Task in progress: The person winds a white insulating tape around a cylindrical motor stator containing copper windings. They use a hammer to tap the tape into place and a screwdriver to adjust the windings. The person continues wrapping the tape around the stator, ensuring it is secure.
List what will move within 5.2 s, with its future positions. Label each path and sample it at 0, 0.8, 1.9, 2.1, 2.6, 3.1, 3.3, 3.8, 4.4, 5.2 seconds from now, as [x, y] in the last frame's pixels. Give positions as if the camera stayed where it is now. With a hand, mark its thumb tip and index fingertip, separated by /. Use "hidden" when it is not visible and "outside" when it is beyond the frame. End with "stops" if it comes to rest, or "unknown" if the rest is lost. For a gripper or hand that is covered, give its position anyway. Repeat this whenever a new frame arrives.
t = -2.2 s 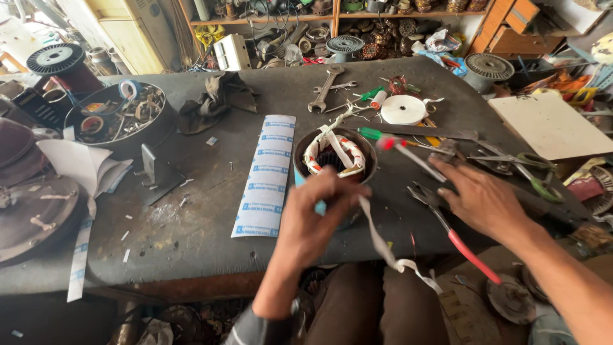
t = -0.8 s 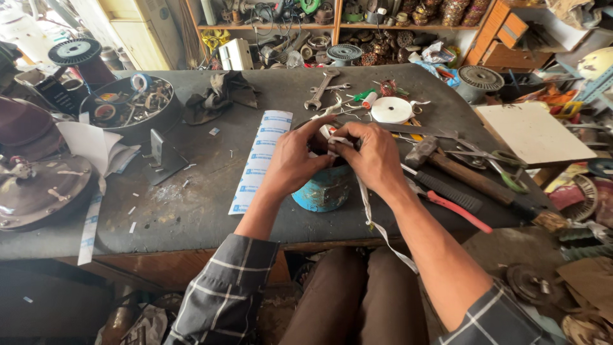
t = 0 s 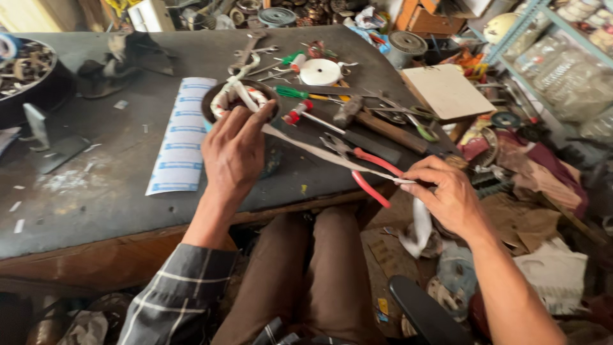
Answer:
strip of white insulating tape: [335, 158] [340, 179] [360, 180] [361, 190] [292, 213] [306, 213] [310, 219] [327, 210] [322, 203] [305, 189]
left hand: [258, 128]/[272, 102] [262, 140]/[266, 126] [274, 143]/[277, 134] [273, 145]/[275, 136] [268, 153]/[273, 138] [283, 170]/[287, 140] [277, 164]/[279, 150] [269, 162]/[272, 147] [269, 165]/[275, 147] [276, 165]/[277, 147]
right hand: [409, 185]/[407, 177] [416, 192]/[425, 168] [469, 234]/[468, 230] [463, 242]/[459, 236] [368, 176]/[358, 171] [305, 168]/[299, 167] [325, 161]/[316, 158] [420, 219]/[407, 212] [346, 175]/[337, 168] [297, 156]/[301, 151]

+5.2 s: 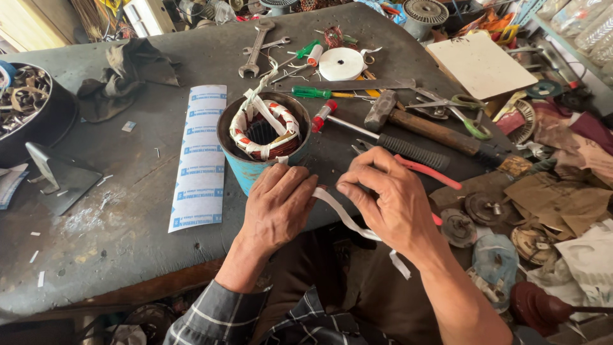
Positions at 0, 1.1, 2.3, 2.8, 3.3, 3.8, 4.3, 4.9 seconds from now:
blue motor stator with copper windings: [263, 139] [263, 139] [263, 133] [283, 139] [305, 158] [309, 160] [308, 161] [301, 159]
strip of white insulating tape: [352, 226] [367, 194] [323, 184] [323, 173] [336, 202] [345, 191] [344, 197] [343, 199]
left hand: [313, 196]/[314, 177] [319, 197]/[320, 184] [232, 91]/[228, 51] [249, 100]/[256, 58] [275, 151]/[279, 80] [278, 145]/[290, 89] [278, 148]/[290, 90] [278, 143]/[287, 90]
right hand: [340, 187]/[345, 181] [381, 121]/[387, 115] [334, 103]/[327, 86] [333, 130]/[320, 111] [342, 167]/[336, 152] [350, 175]/[336, 164] [354, 181]/[332, 170] [340, 180]/[328, 177]

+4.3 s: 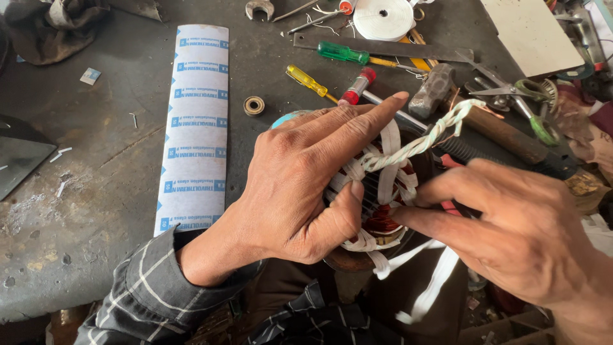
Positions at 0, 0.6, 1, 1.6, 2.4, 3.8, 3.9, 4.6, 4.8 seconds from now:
blue motor stator with copper windings: [374, 196] [362, 192] [347, 188] [298, 155] [301, 152] [303, 159] [308, 164] [325, 185] [326, 186]
strip of white insulating tape: [417, 251] [412, 251] [398, 258] [346, 207] [349, 201] [366, 191] [367, 193] [388, 203] [386, 220]
left hand: [350, 193]/[385, 97] [353, 187]/[376, 94] [339, 170]/[362, 75] [251, 101]/[292, 39] [255, 102]/[295, 53] [318, 234]/[379, 193] [326, 231]/[386, 199] [320, 156]/[332, 51] [321, 149]/[336, 37]
right hand: [432, 227]/[402, 208] [411, 222]/[389, 211] [393, 215]/[377, 203] [314, 134]/[289, 137] [304, 140]/[287, 137] [316, 140]/[295, 144] [317, 140]/[299, 147] [338, 141]/[316, 95] [376, 158]/[370, 118]

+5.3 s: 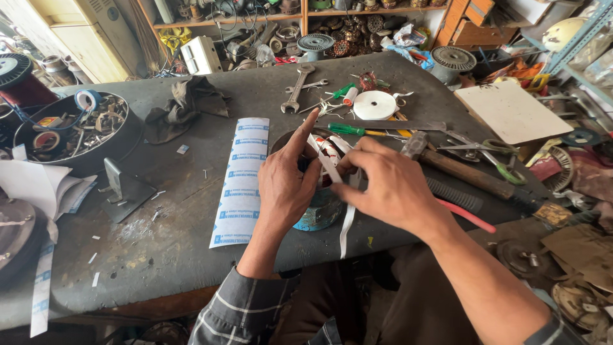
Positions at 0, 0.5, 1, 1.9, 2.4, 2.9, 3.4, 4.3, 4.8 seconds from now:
blue motor stator with copper windings: [319, 185] [321, 185] [320, 184] [312, 189] [311, 191] [313, 189] [314, 184] [315, 177] [317, 173]
strip of white insulating tape: [350, 213] [352, 206] [351, 178] [345, 199] [342, 201] [346, 197] [339, 199] [356, 197] [438, 207]
left hand: [315, 164]/[314, 108] [317, 164]/[313, 110] [314, 164]/[309, 109] [316, 161]/[307, 110] [328, 165]/[337, 125] [319, 152]/[325, 115] [310, 179]/[301, 127] [323, 200]/[295, 139] [329, 199]/[300, 149]
right hand: [337, 187]/[347, 169] [354, 168]/[349, 162] [357, 155]/[365, 151] [316, 171]/[327, 152] [324, 176]/[333, 150] [321, 166]/[331, 132] [326, 170]/[332, 138] [374, 218]/[377, 211] [503, 242]/[486, 232]

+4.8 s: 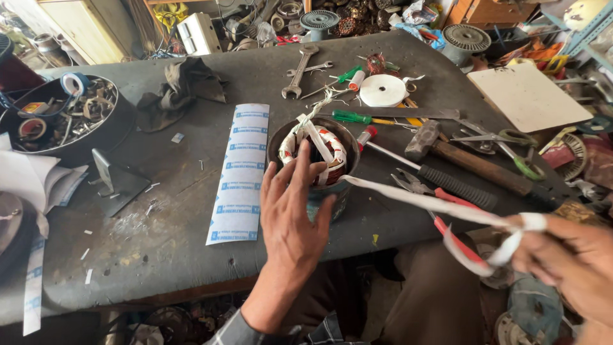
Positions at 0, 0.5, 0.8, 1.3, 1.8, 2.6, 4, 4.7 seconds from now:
blue motor stator with copper windings: [317, 170] [312, 166] [314, 161] [308, 162] [324, 162] [321, 171] [323, 179] [327, 184]
strip of white insulating tape: [450, 209] [418, 213] [355, 182] [348, 185] [353, 205] [377, 215] [382, 209] [362, 215]
left hand: [330, 197]/[299, 144] [340, 195]/[299, 147] [339, 193]/[288, 139] [334, 194]/[279, 138] [330, 207]/[299, 128] [330, 201]/[309, 126] [335, 201]/[318, 113] [334, 185]/[333, 108]
right hand: [514, 244]/[496, 232] [509, 211]/[505, 192] [367, 199]/[366, 182] [358, 194]/[355, 216] [367, 227]/[366, 238] [350, 176]/[351, 164] [341, 147]/[344, 149] [343, 161]/[341, 147]

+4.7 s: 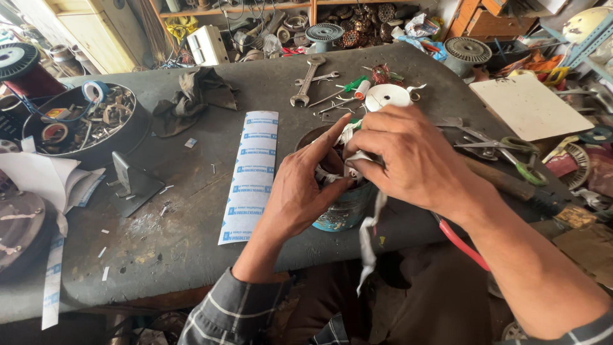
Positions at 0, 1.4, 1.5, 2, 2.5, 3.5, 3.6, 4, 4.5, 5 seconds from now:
blue motor stator with copper windings: [340, 184] [336, 169] [335, 168] [334, 162] stops
strip of white insulating tape: [375, 211] [316, 223] [312, 220] [307, 214] stops
red-tipped mallet with black grip: hidden [432, 157] [449, 146] [414, 194] [415, 190] [410, 198] [409, 199] [415, 193] [435, 167] [441, 170]
left hand: [346, 186]/[347, 113] [318, 197]/[313, 175] [317, 198]/[312, 176] [314, 200]/[311, 180] [312, 198]/[309, 183] [312, 199]/[307, 189] [311, 199]/[306, 189] [312, 199]/[308, 189] stops
right hand: [355, 162]/[354, 149] [454, 177]/[452, 153] [466, 183]/[460, 156] [466, 226]/[438, 195] [466, 223]/[452, 188] [465, 229]/[437, 204] [467, 230]/[438, 205] [452, 226]/[428, 189] [468, 223]/[450, 183] [475, 228]/[456, 192]

